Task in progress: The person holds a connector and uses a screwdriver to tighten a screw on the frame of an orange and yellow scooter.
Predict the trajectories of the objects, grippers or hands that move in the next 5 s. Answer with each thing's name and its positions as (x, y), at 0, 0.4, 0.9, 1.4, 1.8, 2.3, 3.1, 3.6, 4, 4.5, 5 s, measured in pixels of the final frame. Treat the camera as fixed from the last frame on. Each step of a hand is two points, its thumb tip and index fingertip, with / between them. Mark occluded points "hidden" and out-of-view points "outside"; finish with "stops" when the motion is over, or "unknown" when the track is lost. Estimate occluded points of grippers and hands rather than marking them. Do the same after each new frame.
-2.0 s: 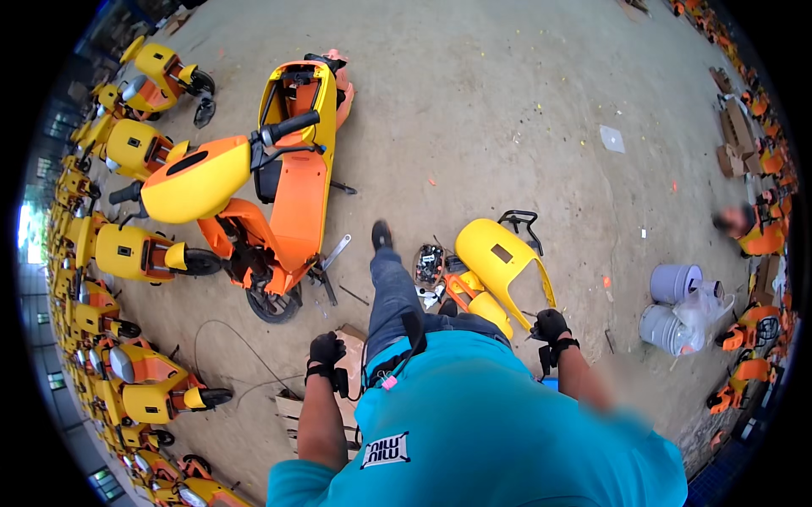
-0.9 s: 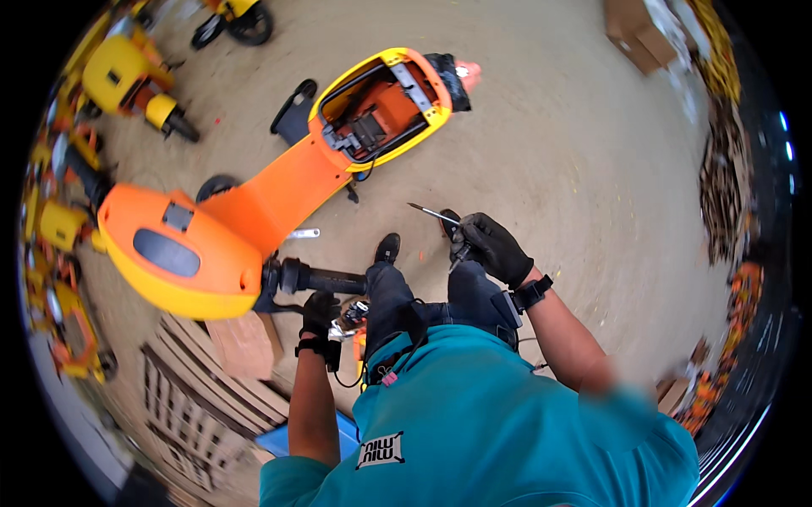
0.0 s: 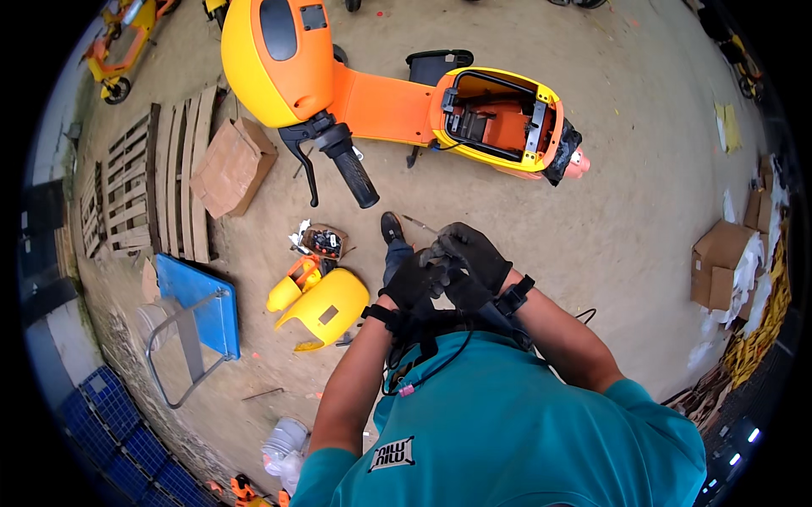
silver screwdriver: (434, 232) (443, 205) (454, 203) (476, 182) (420, 162) (418, 153) (422, 172) (420, 174) (422, 176) (423, 177) (429, 160)
black socket connector: hidden hidden (425, 220) (434, 205) (396, 152) (398, 123) (411, 124) (415, 124) (415, 124) (421, 127) (429, 126)
left hand: (443, 265)/(448, 263) (433, 253)/(438, 250) (411, 226)/(422, 226) (425, 201)/(433, 196) (400, 157)/(409, 158) (405, 127)/(407, 125) (417, 132)/(419, 125) (418, 132)/(422, 126) (418, 133)/(421, 129) (419, 132)/(425, 131) (423, 134)/(428, 128)
right hand: (445, 239)/(440, 240) (453, 213)/(449, 215) (458, 221)/(455, 218) (465, 185)/(459, 191) (423, 169)/(422, 162) (417, 158)/(417, 158) (424, 176)/(425, 177) (422, 180)/(424, 179) (424, 179)/(425, 179) (425, 180)/(426, 180) (428, 164)/(426, 166)

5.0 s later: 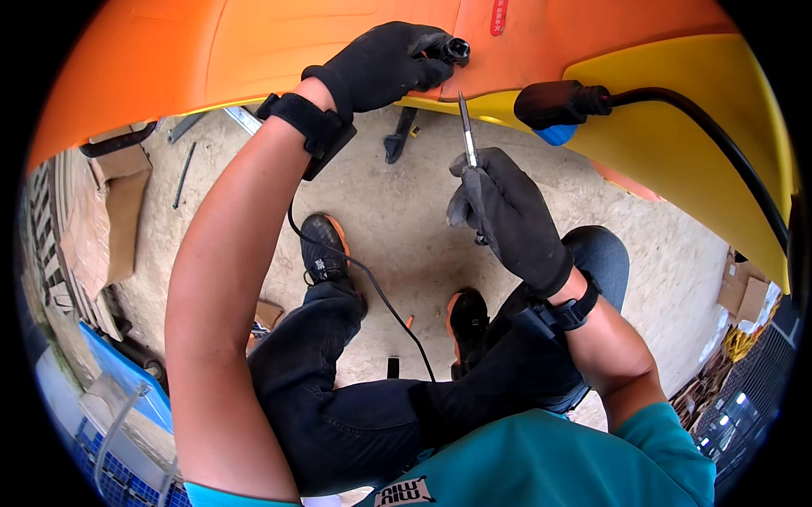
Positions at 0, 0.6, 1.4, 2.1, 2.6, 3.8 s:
silver screwdriver: (472, 160) (449, 131) (432, 105) (467, 112) (476, 116) (469, 142)
black socket connector: (455, 51) (460, 47) (455, 49) (453, 55) (448, 56) (432, 31)
left hand: (439, 71)/(453, 56) (446, 73)/(448, 51) (441, 74)/(448, 57) (436, 80)/(456, 58) (439, 72)/(465, 48) (429, 47)/(439, 30)
right hand: (470, 173)/(458, 178) (443, 133)/(428, 131) (440, 102)/(404, 104) (462, 131)/(448, 119) (475, 138)/(470, 120) (474, 141)/(451, 150)

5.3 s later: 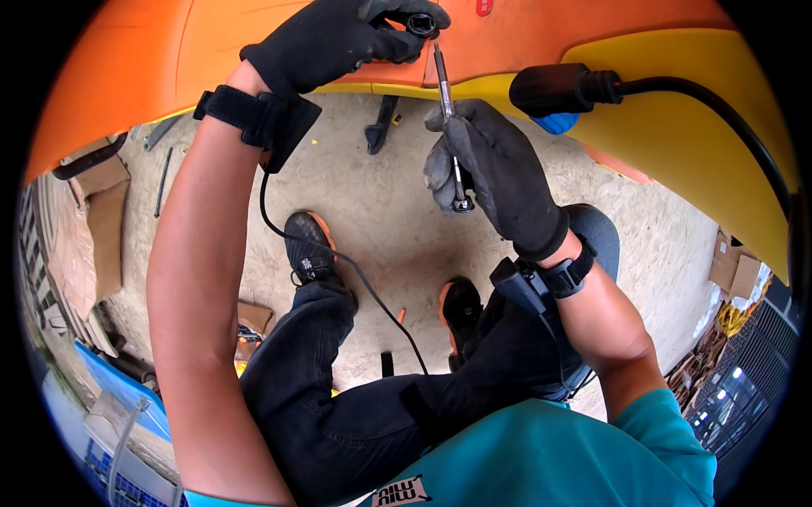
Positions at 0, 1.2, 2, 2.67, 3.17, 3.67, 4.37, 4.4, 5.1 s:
silver screwdriver: (449, 120) (429, 115) (412, 149) (407, 152) (400, 155) (407, 154) (407, 157) (408, 157) (417, 159)
black socket connector: (420, 25) (426, 33) (408, 20) (398, 21) (396, 28) (404, 28) (401, 29) (401, 29) (415, 28)
left hand: (411, 47)/(437, 25) (420, 54)/(435, 25) (412, 48)/(447, 16) (405, 51)/(430, 18) (390, 51)/(430, 24) (396, 48)/(431, 24) (392, 48)/(423, 26) (392, 48)/(423, 27) (414, 45)/(415, 31)
right hand: (451, 120)/(426, 128) (429, 117)/(411, 130) (411, 161)/(399, 163) (408, 161)/(397, 168) (407, 168)/(395, 175) (416, 166)/(405, 175) (411, 169)/(403, 177) (411, 169)/(403, 177) (421, 169)/(409, 175)

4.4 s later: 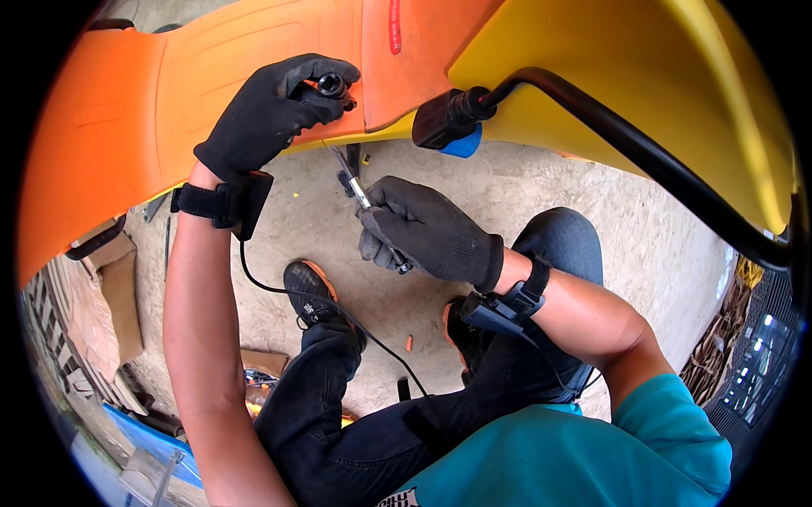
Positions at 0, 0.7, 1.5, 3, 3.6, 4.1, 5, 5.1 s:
silver screwdriver: (364, 202) (372, 202) (383, 168) (421, 129) (432, 124) (439, 126) (189, 104) (203, 82)
black socket connector: (331, 86) (345, 81) (363, 83) (362, 78) (364, 80) stops
left hand: (328, 106)/(351, 78) (348, 97)/(347, 83) (355, 106)/(367, 84) (359, 103)/(365, 82) (364, 103)/(362, 82) (368, 108)/(365, 86) (362, 109)/(359, 94) (369, 104)/(364, 90)
right hand: (367, 212)/(364, 220) (376, 210)/(369, 217) (383, 179)/(371, 179) (460, 146)/(438, 143) (469, 156)/(456, 151) (492, 138)/(474, 126) (240, 123)/(222, 95) (153, 49)/(172, 42)

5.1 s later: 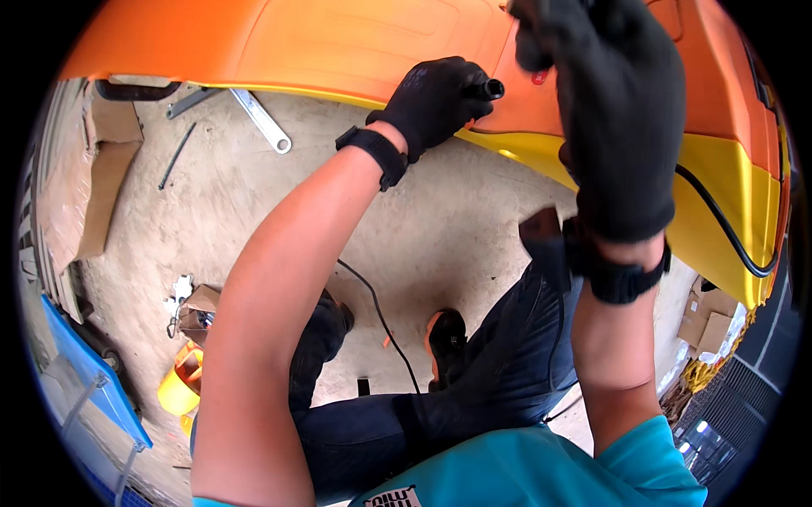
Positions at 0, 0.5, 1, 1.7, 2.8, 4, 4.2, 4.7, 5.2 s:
silver screwdriver: (503, 18) outside (496, 24) (509, 30) (480, 67) (478, 146) (513, 146) (521, 147) (523, 149)
black socket connector: (488, 90) (503, 91) (510, 90) (514, 88) (494, 95) (492, 91) (487, 86) (479, 86) (489, 88)
left hand: (481, 109)/(480, 94) (494, 105)/(488, 93) (497, 104)/(490, 95) (499, 103)/(497, 88) (489, 106)/(486, 92) (492, 107)/(482, 92) (485, 106)/(480, 91) (477, 105)/(477, 91) (491, 107)/(503, 82)
right hand: outside outside outside outside/(492, 0) outside (455, 231)/(447, 214) (521, 218)/(511, 194) (552, 187)/(540, 180) (555, 184)/(537, 179)

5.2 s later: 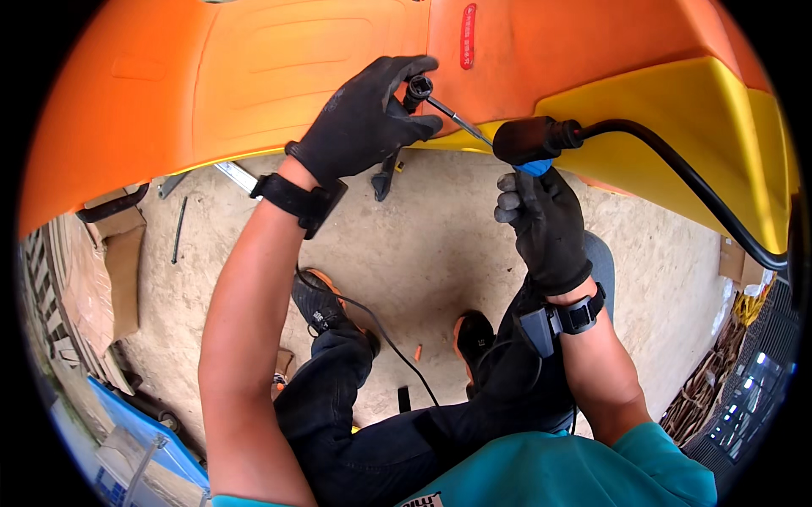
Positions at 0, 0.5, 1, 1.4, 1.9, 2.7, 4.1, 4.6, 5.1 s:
silver screwdriver: (482, 138) (474, 132) (469, 130) (444, 154) (435, 162) (470, 185) (433, 33) stops
black socket connector: (419, 90) (418, 82) (415, 84) (406, 88) (405, 97) (401, 115) (424, 77) stops
left hand: (427, 109)/(433, 77) (414, 95)/(439, 76) (417, 96)/(429, 71) (402, 88)/(418, 74) (407, 84)/(421, 86) (411, 75)/(423, 78) (430, 105)/(435, 84) stops
right hand: (526, 167)/(508, 165) (527, 163)/(509, 165) (524, 167)/(505, 171) (478, 199)/(457, 203) (461, 211)/(440, 218) (521, 251)/(500, 217) outside outside outside

